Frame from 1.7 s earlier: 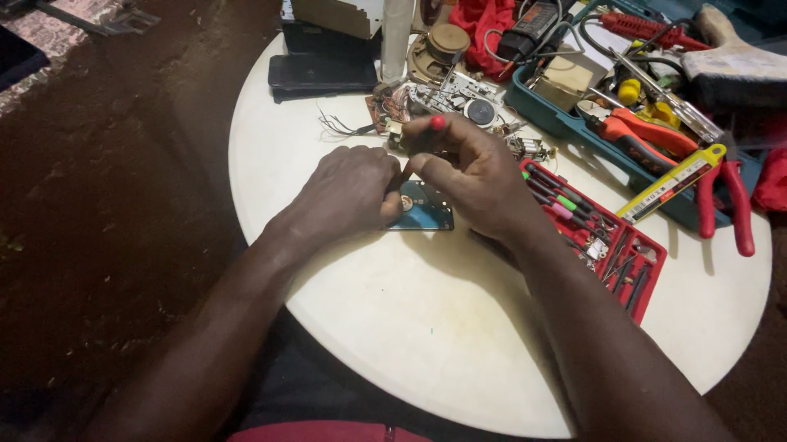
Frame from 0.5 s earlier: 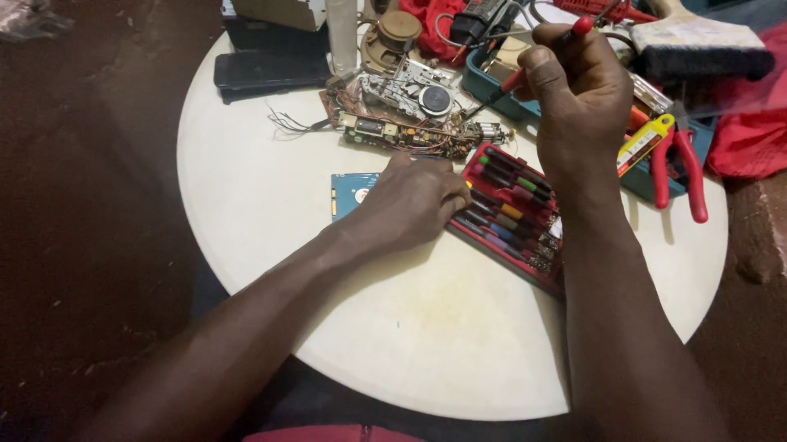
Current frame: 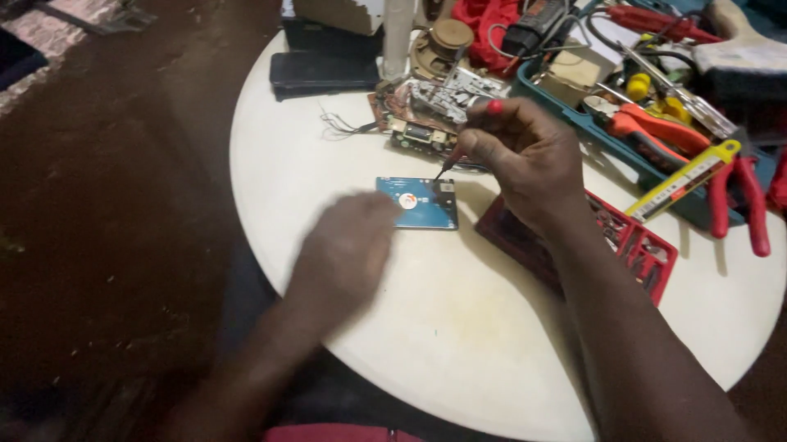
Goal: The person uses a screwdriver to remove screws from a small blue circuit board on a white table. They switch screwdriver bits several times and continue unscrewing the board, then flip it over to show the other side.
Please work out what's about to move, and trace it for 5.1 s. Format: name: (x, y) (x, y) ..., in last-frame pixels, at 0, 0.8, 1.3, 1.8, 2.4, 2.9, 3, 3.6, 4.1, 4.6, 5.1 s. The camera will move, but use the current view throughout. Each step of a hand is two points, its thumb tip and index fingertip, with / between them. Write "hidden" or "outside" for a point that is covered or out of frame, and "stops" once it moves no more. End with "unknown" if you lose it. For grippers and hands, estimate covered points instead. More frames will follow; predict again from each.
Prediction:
red and black precision screwdriver: (465, 142) (445, 146) (445, 146) (434, 144) (427, 142) (429, 139) (431, 141) (434, 144) stops
left hand: (384, 234)/(400, 208) (477, 294)/(439, 229) (476, 294)/(438, 229) (477, 290)/(440, 229) (401, 165)/(397, 109) (454, 126)/(418, 119) (456, 128)/(422, 120) (470, 146)/(424, 131) (468, 142)/(429, 127) (470, 140)/(430, 128) (467, 134)/(430, 123)
right hand: (462, 140)/(467, 121) (443, 131)/(445, 135) (439, 134)/(444, 135) (426, 141)/(438, 140) (421, 147)/(403, 137) (420, 161)/(421, 148) (421, 162)/(423, 154) (426, 166)/(455, 173) (422, 167)/(452, 168) (435, 165)/(449, 162) (431, 158)/(452, 161)

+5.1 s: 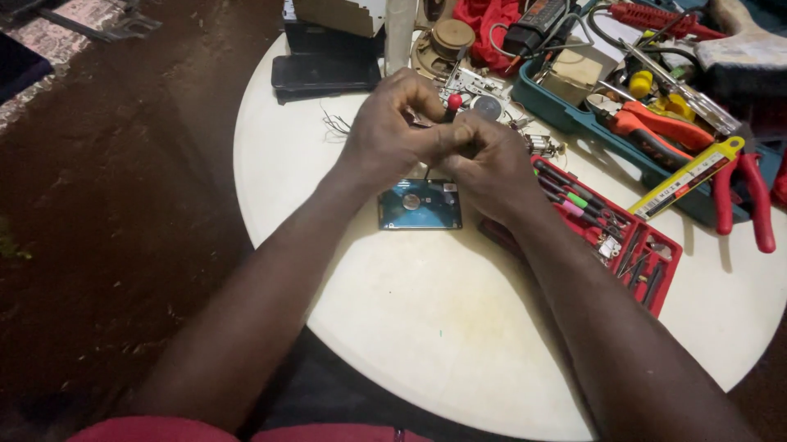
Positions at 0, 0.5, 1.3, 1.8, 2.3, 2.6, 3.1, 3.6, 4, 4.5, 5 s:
red and black precision screwdriver: (440, 140) (440, 141) (450, 136) (446, 140) (458, 142) (473, 136) (579, 89) (529, 113) (419, 142) (411, 144) (429, 153)
left hand: (468, 131)/(432, 121) (465, 131)/(435, 123) (417, 114)/(411, 125) (419, 182)/(427, 182) (424, 173)/(418, 180) (433, 165)/(422, 173) (516, 215)/(505, 225) (444, 244)/(440, 239) (485, 298)/(430, 230) (484, 298)/(434, 230) (498, 311)/(461, 246)
right hand: (433, 155)/(454, 159) (429, 157)/(452, 159) (449, 146)/(441, 115) (447, 158)/(436, 139) (454, 143)/(441, 133) (466, 134)/(459, 128) (584, 71)/(576, 73) (520, 110)/(514, 93) (412, 133)/(413, 137) (407, 136)/(406, 142) (423, 146)/(422, 150)

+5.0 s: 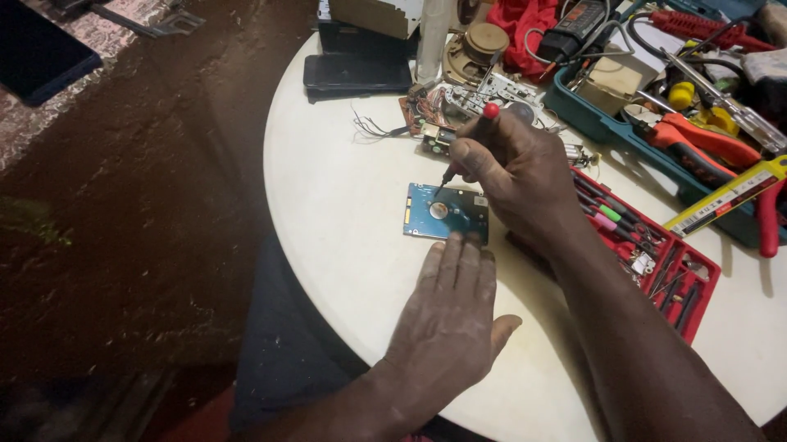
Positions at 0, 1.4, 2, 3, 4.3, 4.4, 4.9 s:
red and black precision screwdriver: (462, 153) (440, 182) (438, 184) (423, 199) (417, 192) stops
small blue circuit board (hard drive): (446, 214) (452, 212) (440, 215) (431, 218) (440, 210) (440, 210) (424, 215)
left hand: (524, 317)/(489, 249) (502, 333)/(457, 259) (514, 329)/(460, 263) (509, 333)/(465, 246) (487, 322)/(463, 273) (394, 272)/(390, 286) (422, 175)/(415, 166)
right hand: (457, 146)/(455, 150) (432, 176)/(435, 172) (421, 181)/(425, 176) (416, 200)/(411, 197) (420, 201)/(400, 191) (416, 200)/(393, 202) (413, 226)/(407, 213)

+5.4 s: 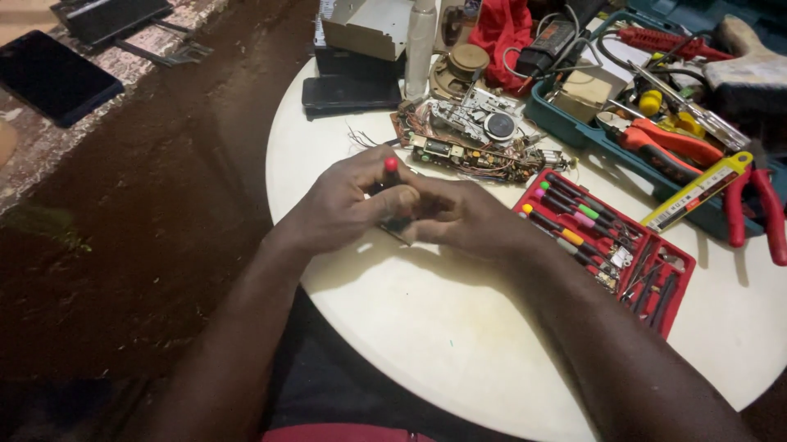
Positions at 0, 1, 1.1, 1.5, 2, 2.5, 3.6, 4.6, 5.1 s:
red and black precision screwdriver: (393, 194) (412, 193) (410, 192) (414, 197) (433, 206) (440, 205) stops
small blue circuit board (hard drive): (398, 225) (396, 232) (396, 230) (405, 235) (405, 231) (407, 229) (421, 219) (416, 220) (419, 213)
left hand: (411, 193)/(423, 192) (421, 205)/(418, 196) (424, 204)/(418, 194) (430, 214)/(428, 198) (433, 217)/(433, 199) (440, 221)/(434, 206) (438, 234)/(451, 219) (437, 244)/(428, 221) (435, 242)/(415, 223)
right hand: (406, 237)/(386, 173) (404, 235)/(394, 224) (413, 228)/(408, 215) (427, 228)/(420, 221) (438, 236)/(438, 218) (454, 219)/(456, 187) (443, 200)/(435, 197) (435, 213)/(432, 215) (430, 212)/(431, 213)

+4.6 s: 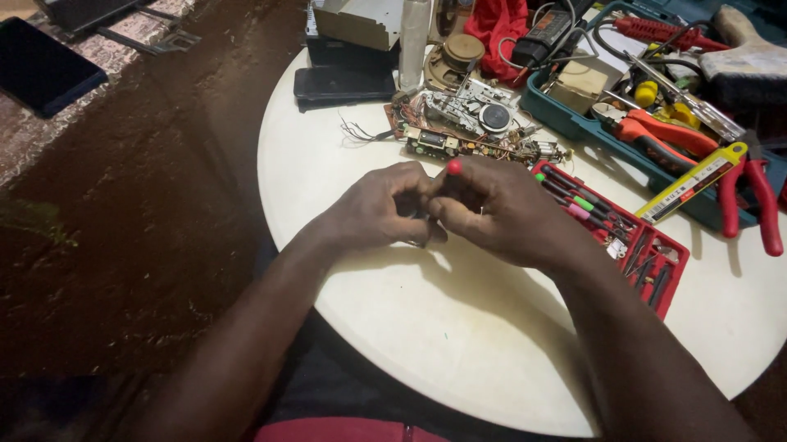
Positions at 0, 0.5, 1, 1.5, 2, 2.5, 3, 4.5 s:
red and black precision screwdriver: (440, 199) (446, 198) (489, 177) (489, 181) (550, 142) (636, 112) (618, 117) (471, 167)
small blue circuit board (hard drive): (416, 215) (419, 208) (422, 203) (428, 196) (435, 190) (435, 190) (437, 209) (418, 180)
left hand: (436, 239)/(427, 216) (435, 237)/(414, 218) (423, 243)/(422, 247) (427, 235)/(418, 236) (456, 222)/(441, 232) (555, 184)/(535, 203) (421, 204)/(443, 192) (421, 197)/(411, 187)
right hand: (435, 207)/(432, 210) (430, 207)/(431, 207) (480, 178)/(480, 175) (478, 184)/(475, 169) (537, 147)/(529, 135) (626, 102)/(622, 107) (610, 103)/(608, 111) (455, 171)/(463, 158)

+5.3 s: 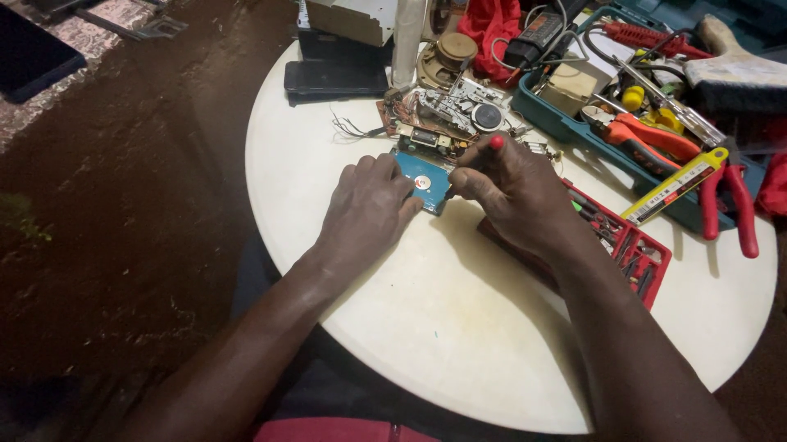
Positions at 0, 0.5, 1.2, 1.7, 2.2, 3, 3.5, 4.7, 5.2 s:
red and black precision screwdriver: (469, 173) (460, 183) (443, 176) (459, 168) (451, 175) (442, 181) (444, 180) (434, 173) (446, 172)
small blue circuit board (hard drive): (418, 183) (419, 184) (424, 196) (427, 201) (423, 188) (420, 181) (419, 180) (423, 204) (430, 197)
left hand: (419, 198)/(407, 191) (420, 199)/(406, 196) (436, 164)/(465, 143) (474, 170)/(455, 150) (457, 165)/(466, 154) (471, 182)/(445, 172) (461, 186)/(439, 178) (466, 172)/(444, 162) (440, 187)/(450, 165)
right hand: (452, 176)/(459, 162) (455, 189)/(443, 172) (436, 189)/(420, 181) (439, 198)/(444, 176) (430, 198)/(432, 191) (429, 218)/(439, 199) (434, 209)/(439, 192) (431, 203)/(434, 187) (438, 195)/(437, 190)

